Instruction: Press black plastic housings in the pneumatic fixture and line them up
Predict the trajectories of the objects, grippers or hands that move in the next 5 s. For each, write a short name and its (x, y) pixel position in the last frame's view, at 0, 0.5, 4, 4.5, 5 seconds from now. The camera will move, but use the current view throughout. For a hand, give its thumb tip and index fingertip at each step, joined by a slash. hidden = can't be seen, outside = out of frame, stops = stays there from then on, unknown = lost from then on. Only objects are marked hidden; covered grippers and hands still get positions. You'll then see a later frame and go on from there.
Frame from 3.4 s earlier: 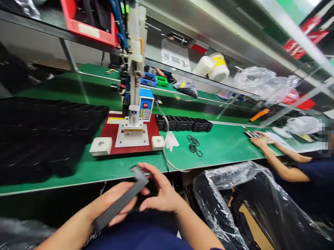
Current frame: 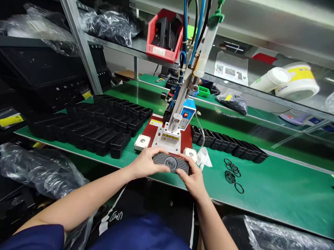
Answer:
black plastic housing: (171, 162) (180, 116) stops
black plastic cover with round opening: hidden hidden (264, 201) (181, 172) (176, 168)
left hand: (169, 166)/(169, 154) (172, 107)/(175, 108) (184, 188)/(188, 186) (173, 166)/(175, 167) (168, 165)/(170, 158)
right hand: (177, 167)/(179, 155) (192, 112)/(187, 111) (281, 217)/(276, 208) (207, 177)/(205, 168) (201, 168)/(193, 165)

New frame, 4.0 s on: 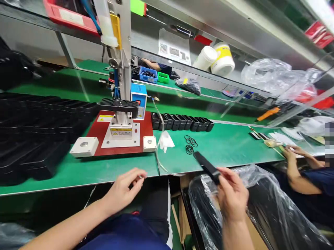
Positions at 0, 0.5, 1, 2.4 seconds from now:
black plastic cover with round opening: (208, 167) (134, 167) (129, 165) (129, 168)
left hand: (144, 181)/(149, 177) (126, 163)/(131, 163) (118, 164)/(123, 155) (127, 175)/(128, 162)
right hand: (217, 176)/(215, 169) (158, 163)/(157, 155) (153, 157)/(147, 155) (191, 139)/(191, 141)

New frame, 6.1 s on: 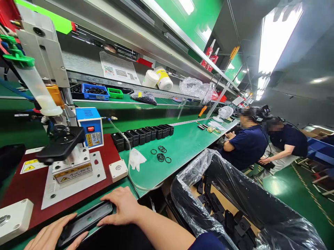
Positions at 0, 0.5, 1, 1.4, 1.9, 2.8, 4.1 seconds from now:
black plastic housing: (64, 144) (64, 144) (64, 144) (64, 144) (64, 144) (64, 144) (68, 138)
black plastic cover with round opening: (86, 221) (87, 221) (87, 220) (87, 217) (89, 217) (85, 218) (63, 130)
right hand: (96, 228)/(101, 200) (96, 229)/(100, 200) (97, 228)/(101, 200) (99, 222)/(99, 199) (100, 220)/(99, 199) (97, 220)/(99, 197) (76, 133)/(79, 122)

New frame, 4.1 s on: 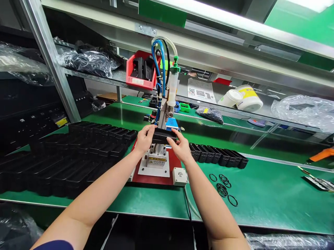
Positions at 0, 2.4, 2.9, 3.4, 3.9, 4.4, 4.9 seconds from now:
black plastic housing: (163, 139) hidden hidden hidden (186, 189) (197, 195) (198, 199)
black plastic cover with round opening: (163, 133) hidden hidden hidden (190, 188) (202, 195) (204, 197)

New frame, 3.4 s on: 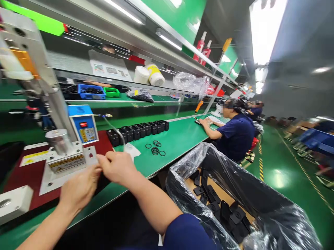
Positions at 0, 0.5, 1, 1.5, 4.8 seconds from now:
black plastic housing: hidden (110, 167) (122, 165) (126, 166) hidden
black plastic cover with round opening: hidden (113, 163) (125, 161) (127, 162) hidden
right hand: (94, 159)/(103, 166) (116, 177)/(120, 160) (129, 176)/(129, 164) (132, 180)/(142, 162) unknown

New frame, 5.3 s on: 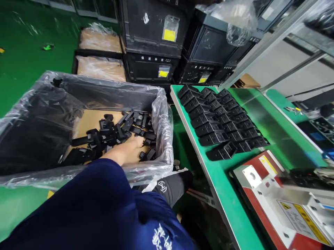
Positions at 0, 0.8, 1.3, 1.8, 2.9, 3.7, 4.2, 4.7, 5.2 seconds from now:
left hand: (149, 141)/(146, 141) outside/(277, 238) outside outside outside outside outside outside (244, 232)/(247, 233)

